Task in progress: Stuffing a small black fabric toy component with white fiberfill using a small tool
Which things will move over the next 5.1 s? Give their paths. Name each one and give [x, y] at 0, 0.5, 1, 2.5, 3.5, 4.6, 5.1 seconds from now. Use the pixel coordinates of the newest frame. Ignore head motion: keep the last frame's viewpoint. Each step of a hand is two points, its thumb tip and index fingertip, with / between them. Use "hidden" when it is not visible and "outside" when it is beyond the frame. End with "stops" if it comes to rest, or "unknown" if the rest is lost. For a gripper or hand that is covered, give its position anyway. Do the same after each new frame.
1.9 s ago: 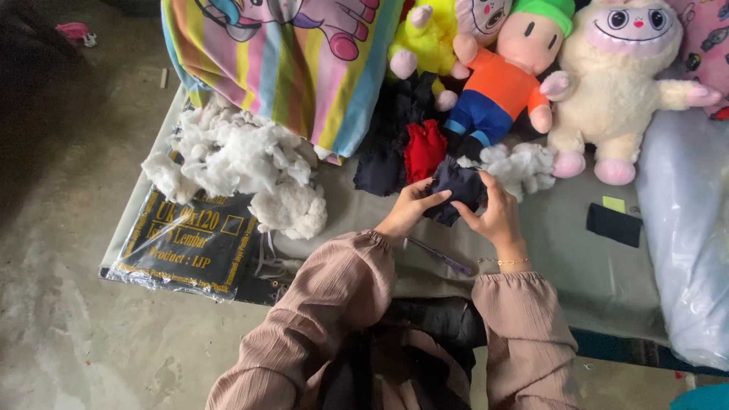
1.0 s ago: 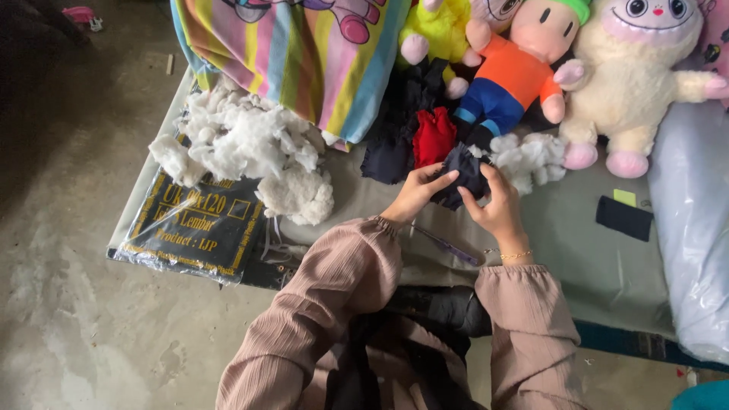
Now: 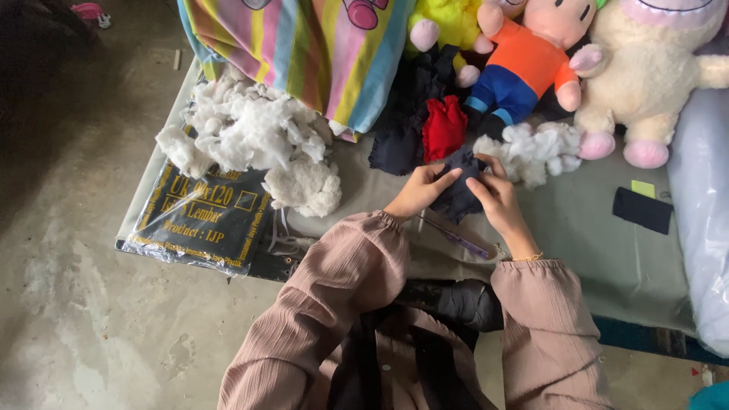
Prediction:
black fabric toy piece: [461, 184] [462, 186] [457, 181] [459, 179] [458, 186] [451, 185] [444, 181]
left hand: [457, 174]/[459, 182] [467, 177]/[465, 174] [469, 169]/[464, 166] [463, 174]/[460, 172] [466, 182]/[463, 173] [465, 177]/[456, 180] [445, 167]/[439, 169]
right hand: [470, 180]/[468, 185] [494, 169]/[481, 179] [463, 177]/[466, 164] [455, 185]/[462, 171] [489, 172]/[468, 174] [475, 178]/[466, 172] [516, 155]/[511, 152]

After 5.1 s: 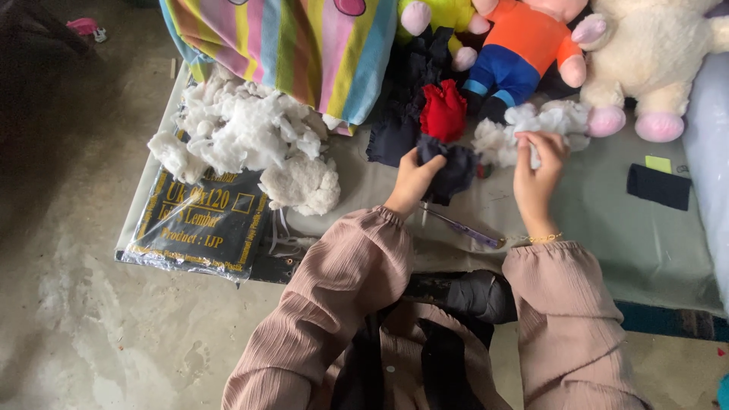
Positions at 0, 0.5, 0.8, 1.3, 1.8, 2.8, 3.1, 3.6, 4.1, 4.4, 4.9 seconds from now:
black fabric toy piece: [448, 170] [446, 167] [447, 167] [448, 169] [446, 170] [451, 171] [451, 171] [457, 189] [460, 191] [451, 201] [451, 197]
small clump of white fiberfill: [533, 130] [540, 124] [553, 120] [546, 128] [548, 126] [548, 126] [548, 126] [543, 128] stops
tiny tuft of white fiberfill: hidden hidden hidden hidden hidden hidden hidden hidden hidden [591, 127] [472, 163]
left hand: [447, 156]/[442, 158] [454, 151]/[444, 156] [447, 152]/[441, 155] [451, 154]/[445, 157] [448, 154]/[442, 157] [455, 160]/[446, 161] [456, 159]/[448, 159] [453, 172]/[464, 165] [454, 171]/[465, 166] [461, 158]/[451, 179] [469, 161]/[471, 149]
right hand: [522, 137]/[517, 134] [512, 144]/[513, 134] [555, 141]/[558, 126] [614, 148]/[593, 132] [590, 147]/[588, 138] [499, 153]/[501, 154] [553, 136]/[547, 127] [580, 135]/[582, 118] [576, 141]/[577, 123] [590, 134]/[597, 117] [479, 167]/[485, 169]

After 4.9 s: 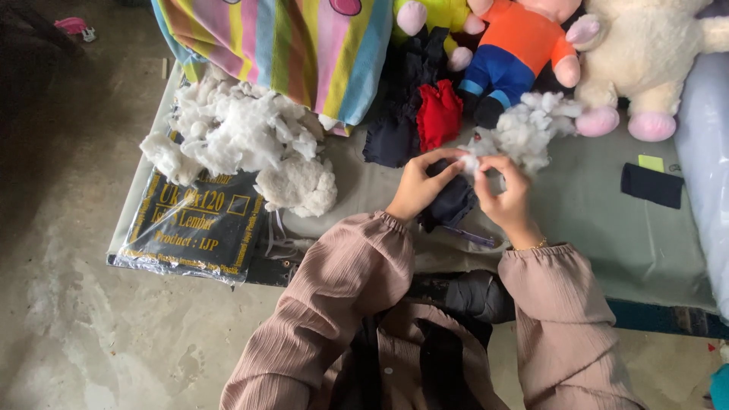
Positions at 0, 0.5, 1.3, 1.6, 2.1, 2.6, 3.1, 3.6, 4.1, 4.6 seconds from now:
tiny tuft of white fiberfill: [469, 164] [467, 161] [468, 166] [465, 169] [462, 169] [460, 165] [456, 151] [471, 167] [508, 159] [515, 168]
left hand: [466, 162]/[468, 150] [466, 167]/[468, 150] [461, 171]/[466, 161] [460, 170]/[463, 161] [459, 169]/[461, 161] [455, 165]/[460, 159] [452, 155]/[452, 147] [467, 167]/[470, 157] [452, 158]/[455, 146] [450, 155]/[453, 146]
right hand: [476, 168]/[482, 170] [465, 169]/[473, 146] [477, 163]/[474, 161] [467, 165]/[469, 164] [501, 150]/[500, 150] [616, 132]/[593, 141] [527, 145]/[531, 137] [470, 172]/[475, 153] [529, 157]/[513, 157] [512, 176]/[505, 155]

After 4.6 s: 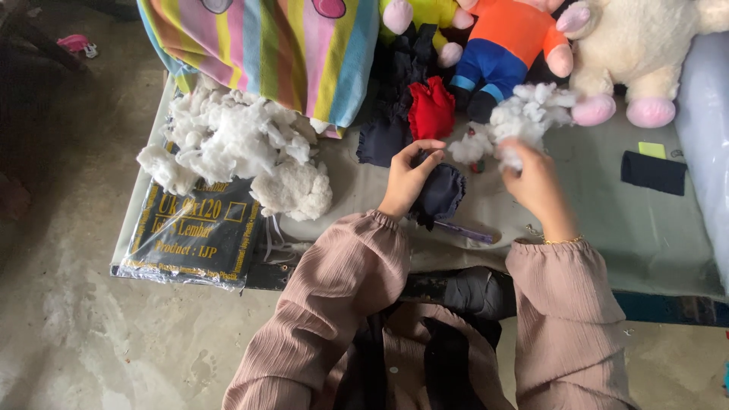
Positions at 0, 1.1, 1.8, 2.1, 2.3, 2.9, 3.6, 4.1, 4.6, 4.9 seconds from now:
black fabric toy piece: [437, 191] [452, 180] [447, 159] [427, 145] [414, 137] [426, 146] [429, 148] [456, 165] [447, 159] [452, 166]
small purple screwdriver: [462, 230] [462, 230] [462, 230] [462, 230] [457, 230] [489, 147] [500, 155] [503, 154] [512, 153] [502, 158]
left hand: [441, 152]/[444, 143] [456, 164]/[448, 134] [444, 152]/[435, 139] [418, 136]/[405, 125] [404, 131]/[384, 116] [417, 151]/[412, 132] [417, 155]/[420, 135] [449, 160]/[447, 153] [440, 143]/[440, 146] [451, 154]/[448, 149]
right hand: [506, 170]/[498, 148] [465, 175]/[467, 162] [482, 159]/[484, 162] [471, 178]/[479, 175] [454, 240]/[461, 226] [488, 153]/[502, 142] [507, 160]/[507, 157] [504, 157]/[510, 135] [521, 150]/[528, 135] [505, 157]/[506, 146]

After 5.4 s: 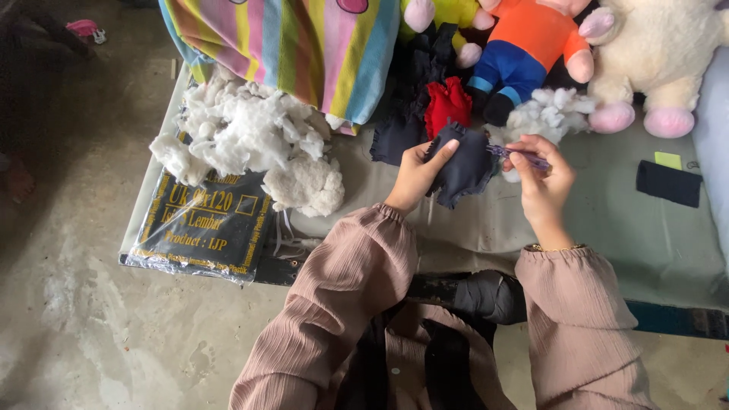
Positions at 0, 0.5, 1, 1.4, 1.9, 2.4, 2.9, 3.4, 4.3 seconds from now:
black fabric toy piece: [462, 164] [465, 165] [463, 165] [474, 180] [477, 184] [479, 194] [477, 191] [472, 201] [478, 197]
small purple screwdriver: [510, 154] [515, 152] [514, 153] [534, 152] [547, 180] [544, 181] [550, 180] [535, 179] [542, 181]
left hand: [455, 146]/[453, 159] [460, 143]/[459, 155] [457, 147]/[461, 153] [464, 159]/[463, 157] [475, 171]/[471, 165] [476, 185]/[473, 182] [474, 184]/[472, 181] [478, 192]/[471, 195] [476, 188]/[473, 194]
right hand: [514, 152]/[524, 136] [518, 147]/[550, 116] [518, 149]/[540, 124] [540, 149]/[542, 144] [568, 178]/[563, 174] [561, 184]/[555, 179] [575, 186]/[567, 181] [548, 181]/[549, 178] [557, 188]/[562, 186]

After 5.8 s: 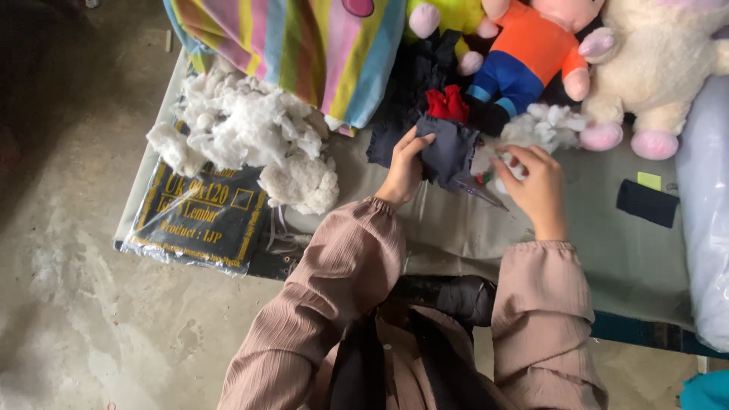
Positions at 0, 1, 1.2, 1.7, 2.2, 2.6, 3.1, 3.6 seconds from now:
black fabric toy piece: [449, 151] [465, 175] [465, 177] [471, 182] [471, 181] [472, 182] [471, 184] [470, 177]
left hand: [433, 137]/[433, 121] [468, 162]/[467, 150] [469, 161]/[469, 150] [479, 167]/[478, 157] [481, 166]/[480, 157] [480, 168]/[479, 159] [476, 169]/[477, 160] [468, 162]/[471, 145]
right hand: [494, 163]/[499, 151] [501, 165]/[488, 155] [499, 162]/[487, 151] [491, 155]/[491, 147] [515, 150]/[509, 140] [507, 146]/[502, 139] [514, 146]/[507, 133] [542, 153]/[537, 147]

